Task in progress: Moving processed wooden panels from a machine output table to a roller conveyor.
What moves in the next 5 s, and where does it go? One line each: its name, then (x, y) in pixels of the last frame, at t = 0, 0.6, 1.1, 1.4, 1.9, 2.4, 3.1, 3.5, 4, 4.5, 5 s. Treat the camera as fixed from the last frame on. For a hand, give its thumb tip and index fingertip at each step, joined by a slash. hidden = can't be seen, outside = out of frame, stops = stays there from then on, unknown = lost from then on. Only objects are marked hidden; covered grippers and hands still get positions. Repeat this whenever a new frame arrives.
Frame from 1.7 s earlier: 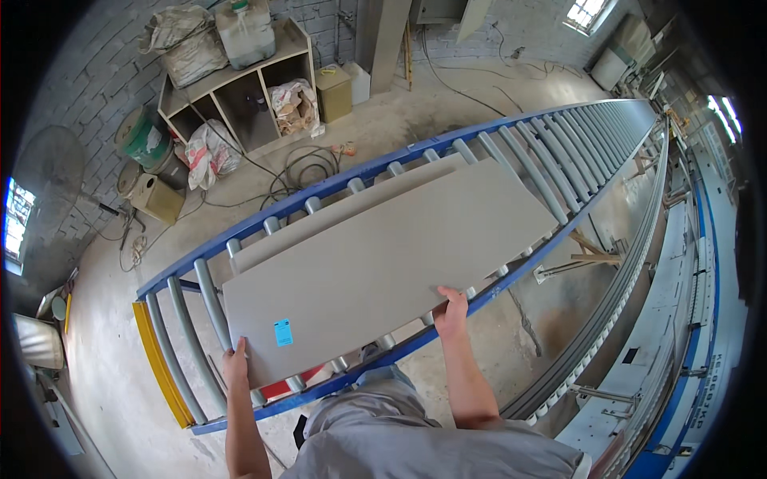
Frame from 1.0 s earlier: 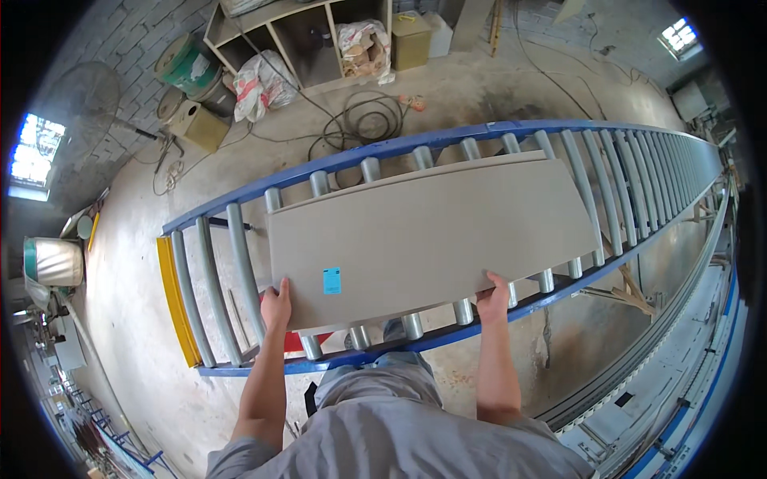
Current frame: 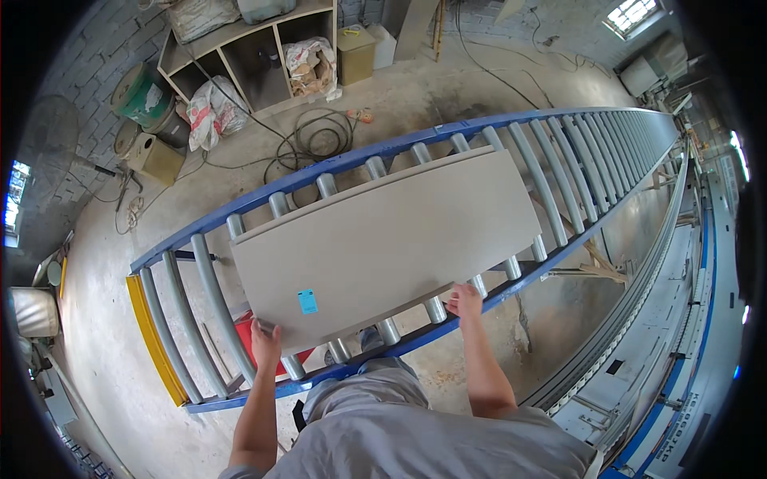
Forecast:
narrow grey panel with blue label: (389, 251) (393, 243) (391, 237) (391, 231) (429, 274) (547, 404) stops
wide grey panel with blue corner label: hidden hidden hidden (613, 439) (613, 439) (613, 439) (613, 439) (613, 439) (554, 465) (538, 473) outside
left hand: (275, 326)/(257, 321) (276, 326)/(268, 323) (271, 309)/(268, 302) (269, 296)/(270, 294) (354, 352)/(349, 340) (517, 459)/(523, 454) (501, 478)/(502, 471) outside outside/(534, 476) outside outside
right hand: (457, 283)/(456, 286) (432, 279)/(447, 277) (398, 349)/(400, 337) (436, 455)/(440, 442) outside outside outside outside outside outside outside

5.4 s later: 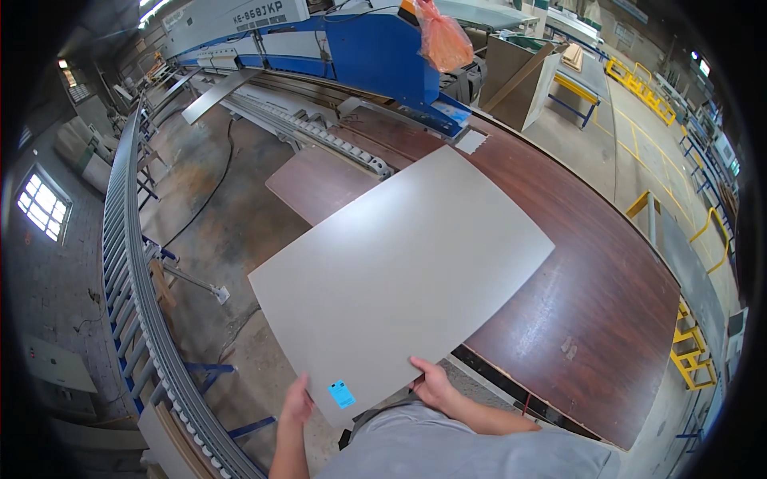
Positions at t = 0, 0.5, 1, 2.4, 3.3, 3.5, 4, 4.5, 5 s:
wide grey panel with blue corner label: (401, 275) (404, 289) (349, 324) outside outside outside outside outside outside
left hand: (307, 373)/(316, 370) (278, 333)/(288, 336) (246, 372)/(259, 381) outside outside outside outside outside outside
right hand: (414, 358)/(406, 352) (458, 346)/(446, 338) (454, 357)/(436, 355) outside (202, 476)/(205, 472) (216, 468)/(220, 464) (210, 469)/(215, 464) outside outside

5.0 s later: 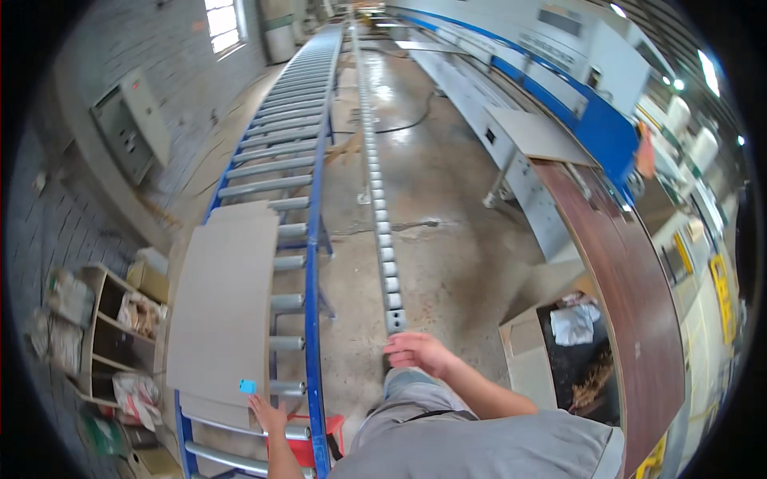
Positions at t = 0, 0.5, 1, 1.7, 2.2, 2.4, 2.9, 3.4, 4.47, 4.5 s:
wide grey panel with blue corner label: (539, 135) (539, 135) (539, 135) (539, 135) (539, 135) (539, 135) (539, 135) (578, 214) (561, 259) (561, 260)
left hand: (283, 404)/(256, 393) (315, 354)/(312, 358) (499, 287)/(495, 288) (543, 279)/(538, 283) (546, 266)/(542, 272) (555, 258)/(549, 265) (564, 254)/(558, 261) (570, 249)/(565, 252) (513, 246)/(513, 253) (512, 245)/(511, 252)
right hand: (396, 343)/(387, 343) (525, 318)/(516, 319) (604, 289)/(598, 288) (606, 302)/(613, 300) (604, 305)/(611, 302) (605, 307)/(611, 304) (596, 310)/(602, 306) (595, 313)/(601, 309) (570, 304)/(565, 299) (569, 305)/(564, 300)

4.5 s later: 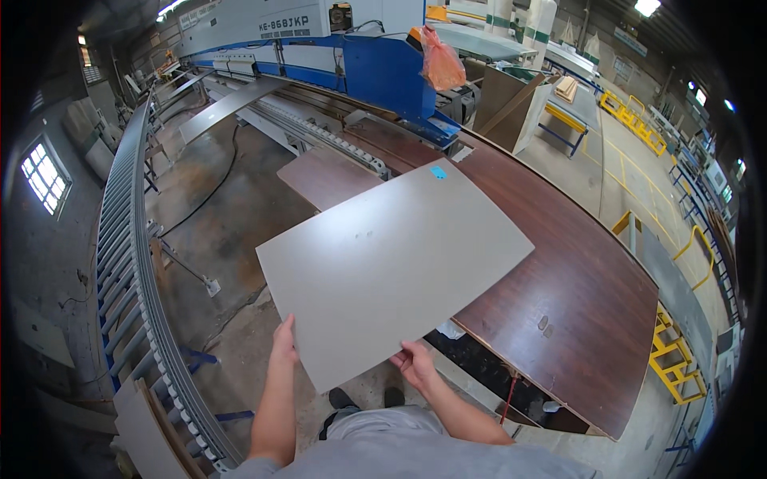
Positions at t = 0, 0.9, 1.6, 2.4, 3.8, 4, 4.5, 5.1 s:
wide grey panel with blue corner label: (391, 266) (350, 309) (203, 450) outside (166, 473) stops
left hand: (295, 317)/(306, 319) (243, 376)/(256, 385) outside outside outside outside outside outside
right hand: (407, 341)/(400, 335) (431, 357)/(425, 337) (261, 459)/(240, 439) (186, 478)/(178, 468) (179, 445)/(187, 445) (180, 446)/(187, 446) (181, 448)/(186, 447) outside/(222, 478)

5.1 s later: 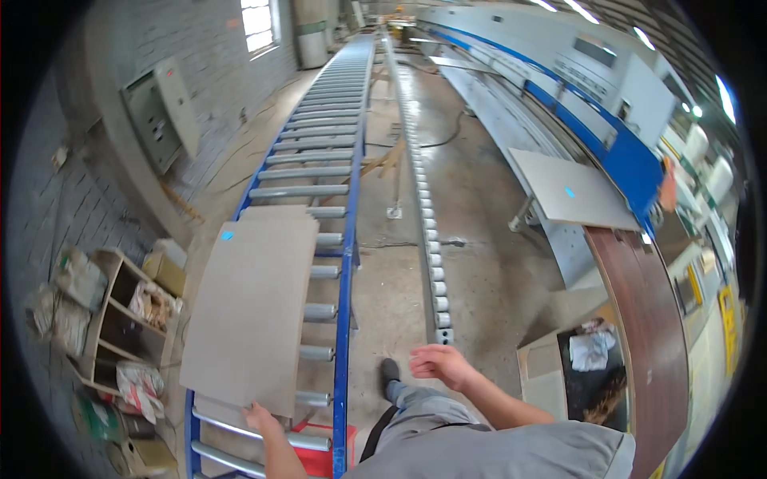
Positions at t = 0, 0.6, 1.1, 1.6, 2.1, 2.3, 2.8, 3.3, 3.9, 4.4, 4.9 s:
wide grey panel with blue corner label: (249, 311) (283, 280) stops
long grey panel with blue label: (573, 189) (573, 189) (573, 189) (573, 189) (580, 248) (577, 261) (566, 302) (559, 298) (545, 291) (468, 307) (338, 367)
left hand: (253, 402)/(245, 404) (455, 378)/(459, 370) (551, 319)/(548, 313) (560, 304)/(552, 300) (532, 308)/(525, 306) (525, 295)/(519, 299) (503, 281)/(496, 288) (492, 251)/(485, 262) (466, 275)/(458, 286) (336, 425)/(341, 419) outside
right hand: (420, 353)/(411, 353) (537, 356)/(530, 358) (587, 345)/(585, 350) (595, 316)/(582, 319) (585, 287)/(581, 287) (578, 304)/(573, 303) (577, 350)/(569, 345) (614, 337)/(610, 331) (618, 338)/(610, 331) (588, 321)/(574, 311) (440, 356)/(427, 341)

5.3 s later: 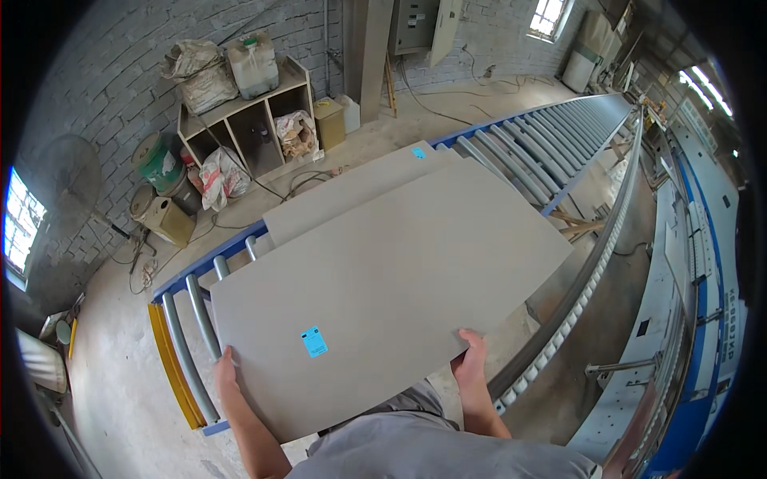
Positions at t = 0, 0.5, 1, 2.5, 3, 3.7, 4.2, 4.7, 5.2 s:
long grey panel with blue label: (386, 293) (391, 229) (392, 219) (388, 220) (395, 220) (412, 205) stops
long grey panel with blue label: (689, 261) (689, 261) (689, 261) (689, 261) (689, 261) (689, 261) (689, 261) (649, 410) (639, 428)
left hand: (228, 344)/(235, 349) (248, 292)/(250, 300) (259, 277)/(259, 288) (325, 306)/(314, 284) (395, 324)/(386, 310) (537, 423)/(540, 408) (596, 399)/(595, 389) (616, 394)/(613, 386) (603, 421)/(601, 411)
right hand: (462, 334)/(466, 317) (459, 250)/(460, 241) (455, 237)/(454, 233) (477, 429)/(474, 424) outside/(511, 477) outside outside outside unknown

